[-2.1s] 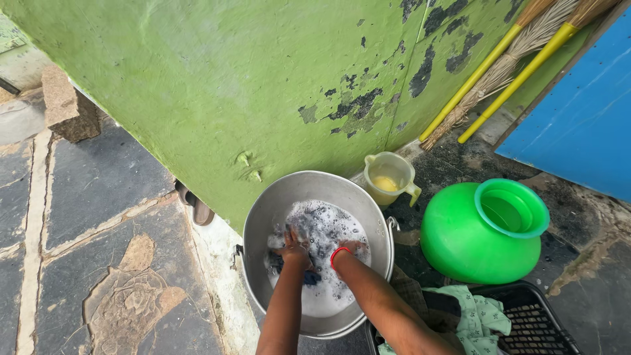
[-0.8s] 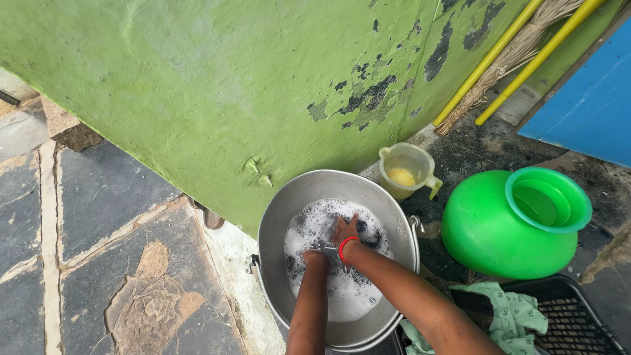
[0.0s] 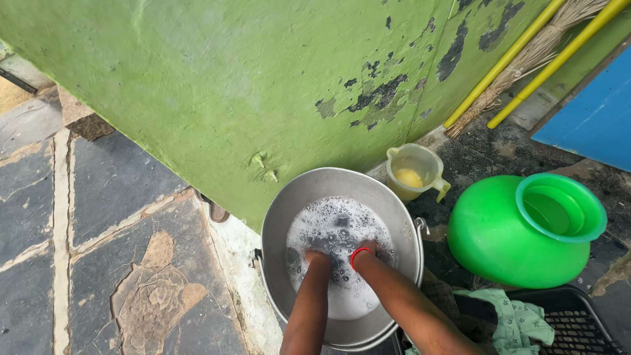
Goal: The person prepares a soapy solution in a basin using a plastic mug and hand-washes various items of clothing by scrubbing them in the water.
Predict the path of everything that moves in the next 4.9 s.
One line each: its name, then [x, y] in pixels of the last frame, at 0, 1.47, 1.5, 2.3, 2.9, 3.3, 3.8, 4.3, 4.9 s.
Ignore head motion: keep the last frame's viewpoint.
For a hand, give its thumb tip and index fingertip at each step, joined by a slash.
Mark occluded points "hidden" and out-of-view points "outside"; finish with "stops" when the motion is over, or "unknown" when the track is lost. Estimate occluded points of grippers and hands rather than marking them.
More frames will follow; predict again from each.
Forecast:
dark blue garment: [337, 252] [342, 254] [342, 254] [348, 253] [339, 239] [347, 242] [346, 242] [346, 241] [359, 252]
mint green patterned garment: [513, 320] [513, 320] [513, 320] [513, 320] [513, 320] [513, 320] [513, 320] [513, 320] [519, 350]
left hand: [334, 273]/[320, 246] [335, 259]/[324, 238] [335, 259]/[325, 238] [342, 259]/[332, 240] [338, 256]/[331, 239] [334, 254]/[329, 237] [333, 238]/[332, 220] [327, 248]/[326, 243] [350, 257]/[354, 241]
right hand: [362, 259]/[363, 255] [360, 260]/[348, 229] [360, 259]/[348, 230] [360, 237]/[366, 227] [360, 257]/[363, 248] [364, 269]/[362, 261] [365, 277]/[367, 274] [366, 272]/[365, 270] [508, 319]/[503, 306]

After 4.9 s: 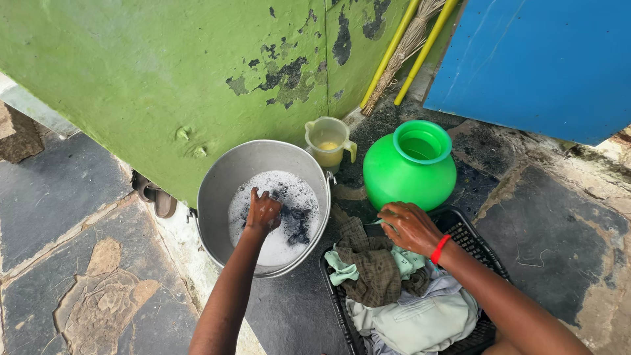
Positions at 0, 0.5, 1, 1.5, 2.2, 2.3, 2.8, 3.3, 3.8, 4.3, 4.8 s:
green plastic water pot: [410, 170] [410, 170] [410, 170] [410, 170] [413, 163] [413, 157] [407, 130] [405, 136] stops
black plastic laundry basket: [422, 291] [422, 291] [422, 291] [429, 290] [436, 280] [438, 275] [448, 239] [450, 237] [440, 241] stops
mint green patterned garment: [406, 256] [406, 241] [410, 239] [426, 234] [426, 234] [426, 234] [426, 234] [426, 234] [426, 234] [435, 196] [442, 187]
brown checked garment: [369, 268] [369, 268] [369, 268] [369, 268] [369, 268] [369, 268] [369, 268] [369, 268] [401, 206] [396, 215] [403, 206]
left hand: [275, 218]/[278, 205] [365, 244]/[362, 238] [370, 278]/[384, 254] [354, 295]/[333, 259] [347, 285]/[339, 256] [349, 279]/[340, 254] [363, 243]/[350, 224] [369, 232]/[361, 213] [383, 230]/[372, 205] [371, 225]/[368, 218] [391, 221]/[384, 198]
right hand: [385, 228]/[382, 220] [410, 246]/[409, 239] [415, 247]/[414, 241] [427, 225]/[430, 224] [401, 205]/[439, 162] [403, 200]/[438, 154] [392, 170]/[426, 130] [419, 222]/[424, 201] [409, 239]/[413, 232] [429, 212]/[434, 201] [424, 206]/[430, 201]

